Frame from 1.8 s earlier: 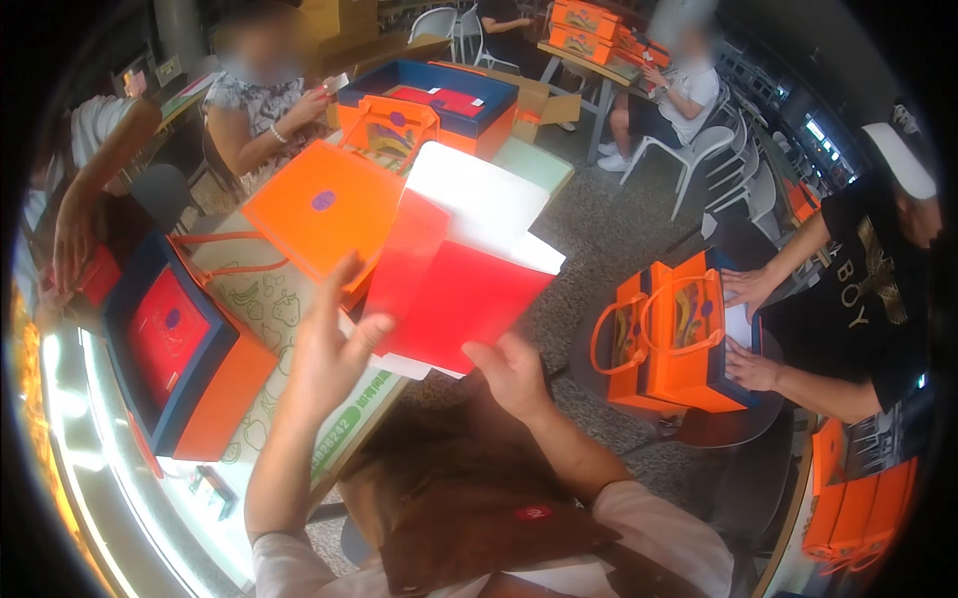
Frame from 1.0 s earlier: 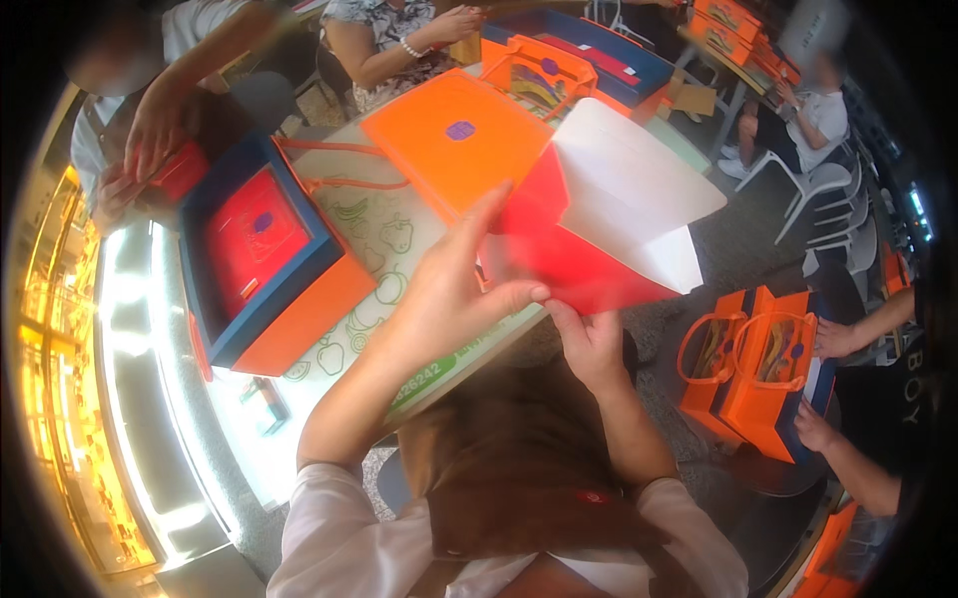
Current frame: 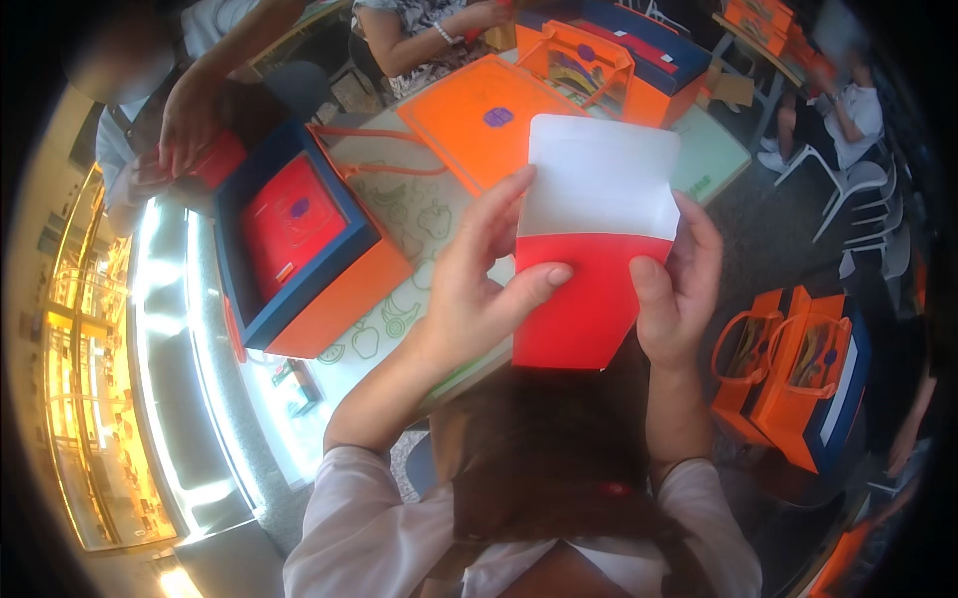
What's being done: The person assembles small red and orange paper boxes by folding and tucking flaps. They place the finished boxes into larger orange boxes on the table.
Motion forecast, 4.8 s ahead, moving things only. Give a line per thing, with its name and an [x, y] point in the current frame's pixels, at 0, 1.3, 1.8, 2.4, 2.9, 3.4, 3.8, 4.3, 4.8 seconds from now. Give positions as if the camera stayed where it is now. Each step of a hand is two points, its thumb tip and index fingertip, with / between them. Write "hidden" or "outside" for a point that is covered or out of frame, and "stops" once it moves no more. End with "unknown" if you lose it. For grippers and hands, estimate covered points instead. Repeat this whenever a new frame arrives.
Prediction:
small red paper box with white interior: [587, 262] [573, 354] [578, 331] [581, 346] [565, 351] [544, 355] [567, 354] [558, 346] [599, 329]
left hand: [567, 275]/[525, 169] [549, 338]/[551, 330] [559, 320]/[526, 234] [569, 354]/[555, 250] [570, 262]/[584, 249] [548, 259]/[567, 264] [562, 274]/[562, 272] [536, 247]/[538, 250] [557, 299]/[549, 216]
right hand: [638, 265]/[673, 195] [608, 332]/[605, 323] [635, 297]/[623, 292] [651, 272]/[628, 280] [616, 274]/[610, 252] [612, 283]/[598, 282] [606, 291]/[601, 287] [592, 297]/[590, 266] [662, 267]/[663, 254]

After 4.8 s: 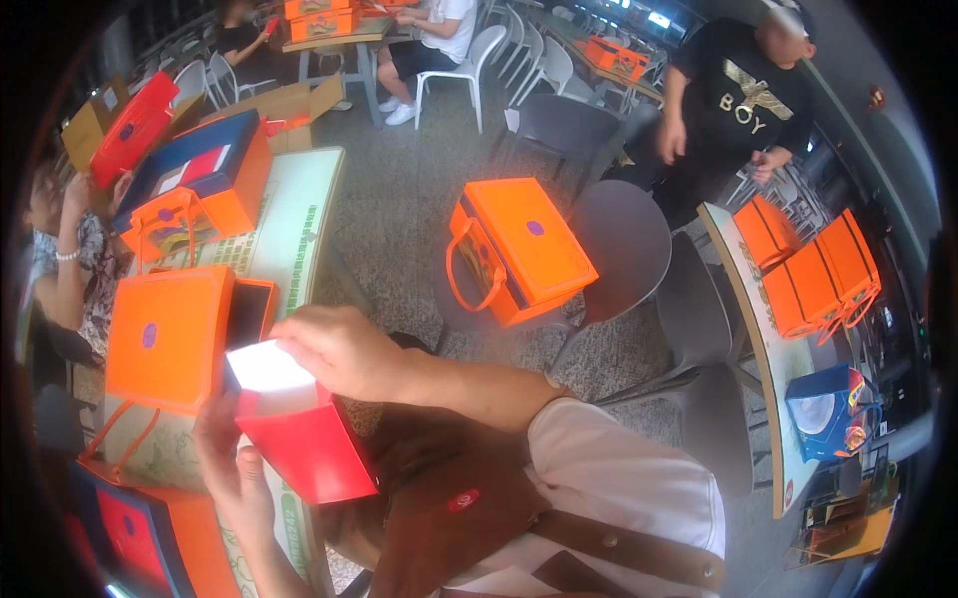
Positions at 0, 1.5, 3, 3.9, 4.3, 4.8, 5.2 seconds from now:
small red paper box with white interior: [299, 431] [220, 424] [228, 414] [210, 426] stops
left hand: [248, 450]/[209, 393] [275, 431]/[149, 407] [275, 420]/[158, 397] [267, 440]/[151, 391] [267, 440]/[153, 392] [267, 437]/[148, 395] [260, 437]/[147, 400]
right hand: [286, 346]/[279, 337] [226, 392]/[213, 379] [228, 388]/[211, 379] [242, 407]/[210, 395] [242, 404]/[212, 391] [250, 410]/[212, 391] [257, 427]/[200, 386]

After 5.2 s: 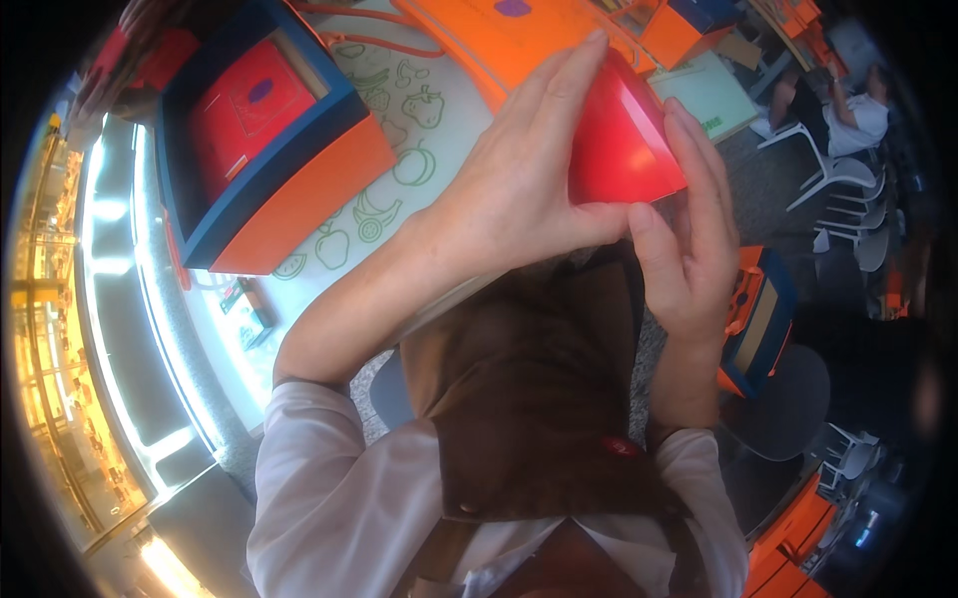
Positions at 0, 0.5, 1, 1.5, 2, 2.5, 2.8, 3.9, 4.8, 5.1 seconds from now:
small red paper box with white interior: [620, 138] [612, 134] [579, 213] [568, 225] [541, 183] [621, 201] [674, 194] [635, 17] outside outside
left hand: [620, 209]/[599, 37] [618, 202]/[587, 38] [622, 196]/[616, 88] [565, 116]/[567, 109] [504, 86]/[508, 87] [528, 115]/[532, 117] [522, 141]/[517, 163] [584, 174]/[560, 179] [572, 177]/[549, 182] [575, 178]/[550, 184]
right hand: [645, 206]/[674, 120] [638, 196]/[653, 123] [670, 165]/[662, 136] [642, 167]/[652, 123] [594, 223]/[598, 171] [684, 237]/[665, 214] [725, 229]/[703, 210] [692, 108]/[682, 96] [645, 72]/[654, 59] [634, 39]/[641, 28]

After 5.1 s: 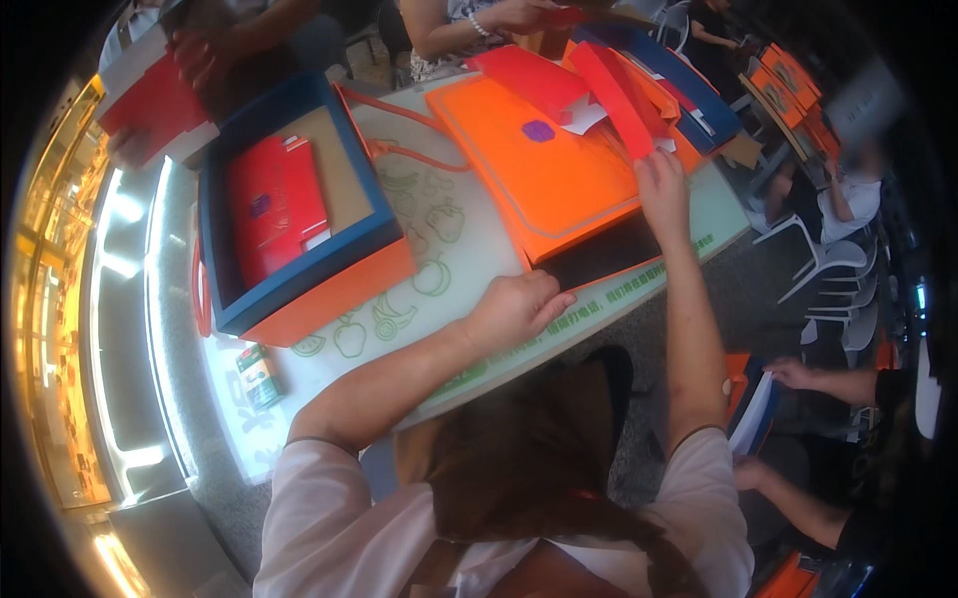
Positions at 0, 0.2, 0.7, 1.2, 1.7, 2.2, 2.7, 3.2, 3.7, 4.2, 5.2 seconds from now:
small red paper box with white interior: [536, 84] [536, 84] [536, 84] [536, 84] [497, 79] [536, 131] [537, 212] [568, 230] [637, 311] [645, 346] [605, 351]
left hand: [569, 302]/[547, 304] [569, 303]/[549, 306] [571, 303]/[550, 305] [577, 304]/[556, 307] [561, 305]/[540, 307] [533, 239]/[522, 226] [506, 210]/[517, 200] [536, 261]/[539, 223] [580, 366]/[590, 292] [592, 409]/[600, 265] [585, 373]/[590, 316]
right hand: [638, 162]/[646, 151] [642, 139]/[649, 132] [655, 160]/[659, 152] [556, 133]/[563, 111] [507, 111]/[507, 96] [584, 193]/[587, 174] [556, 320]/[560, 295] [669, 347]/[686, 319] [701, 352]/[741, 286] [700, 371]/[722, 318] [740, 283]/[709, 263]

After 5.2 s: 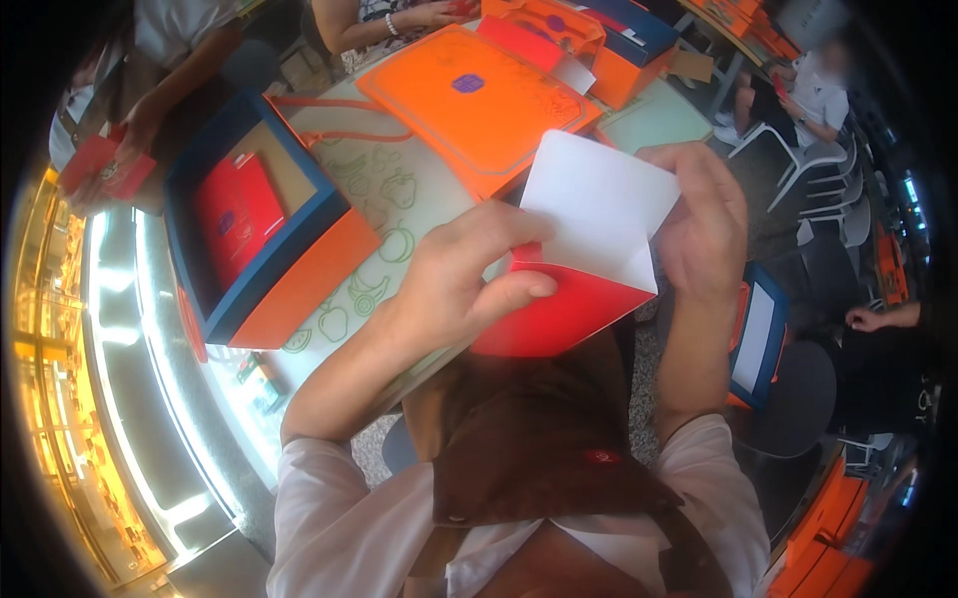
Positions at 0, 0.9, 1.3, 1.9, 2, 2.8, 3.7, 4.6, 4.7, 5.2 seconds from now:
small red paper box with white interior: [576, 269] [546, 299] [529, 301] [535, 284] [540, 276] [533, 239] [530, 243] [526, 238] [531, 244] [517, 251]
left hand: [552, 289]/[542, 230] [521, 254]/[502, 168] [526, 237]/[513, 227] [506, 204]/[505, 166] [489, 220]/[496, 145] [497, 211]/[475, 165] [460, 208]/[482, 155] [486, 234]/[462, 176] [483, 232]/[465, 188] [462, 218]/[457, 198]
right hand: [695, 163]/[657, 151] [623, 225]/[612, 209] [574, 238]/[571, 230] [608, 199]/[596, 190] [635, 189]/[619, 178] [599, 246]/[621, 175] [617, 239]/[616, 151] [622, 181]/[601, 157] [615, 182]/[596, 161] [577, 195]/[576, 176]

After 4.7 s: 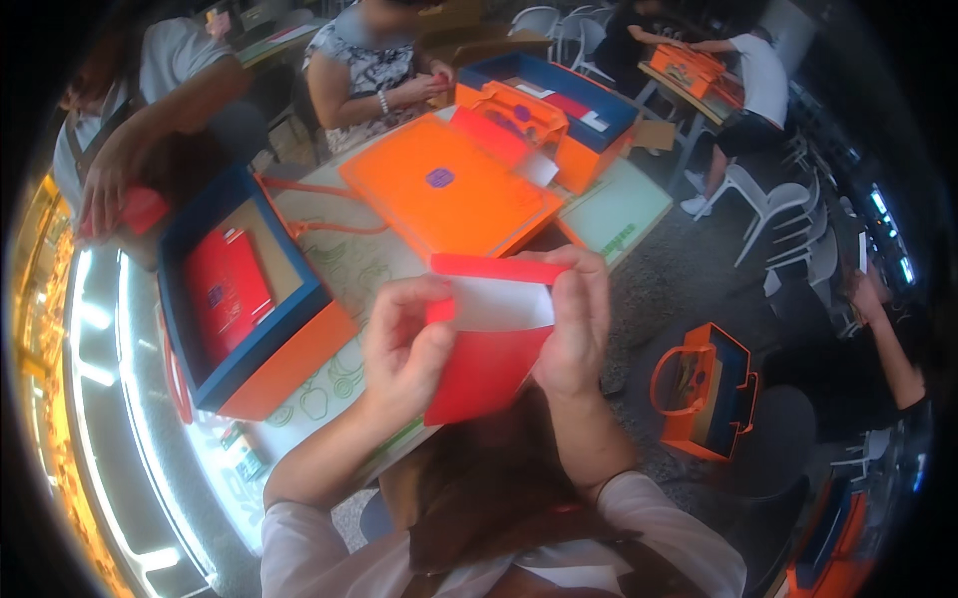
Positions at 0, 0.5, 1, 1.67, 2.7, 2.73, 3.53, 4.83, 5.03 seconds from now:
small red paper box with white interior: [488, 341] [475, 346] [478, 349] [469, 343] [473, 344] [478, 344] [478, 345] [466, 341] [466, 341]
left hand: [446, 331]/[431, 291] [428, 320]/[425, 297] [414, 292]/[418, 289] [416, 290]/[406, 269] [431, 300]/[419, 272] [440, 299]/[425, 268] [428, 281]/[432, 261] [422, 281]/[453, 261] [421, 285]/[449, 261]
right hand: [565, 278]/[548, 259] [530, 293]/[529, 275] [508, 288]/[509, 277] [503, 293]/[503, 267] [529, 293]/[514, 280] [546, 293]/[520, 277] [559, 278]/[527, 274] [528, 289]/[518, 278] [527, 290]/[519, 278]

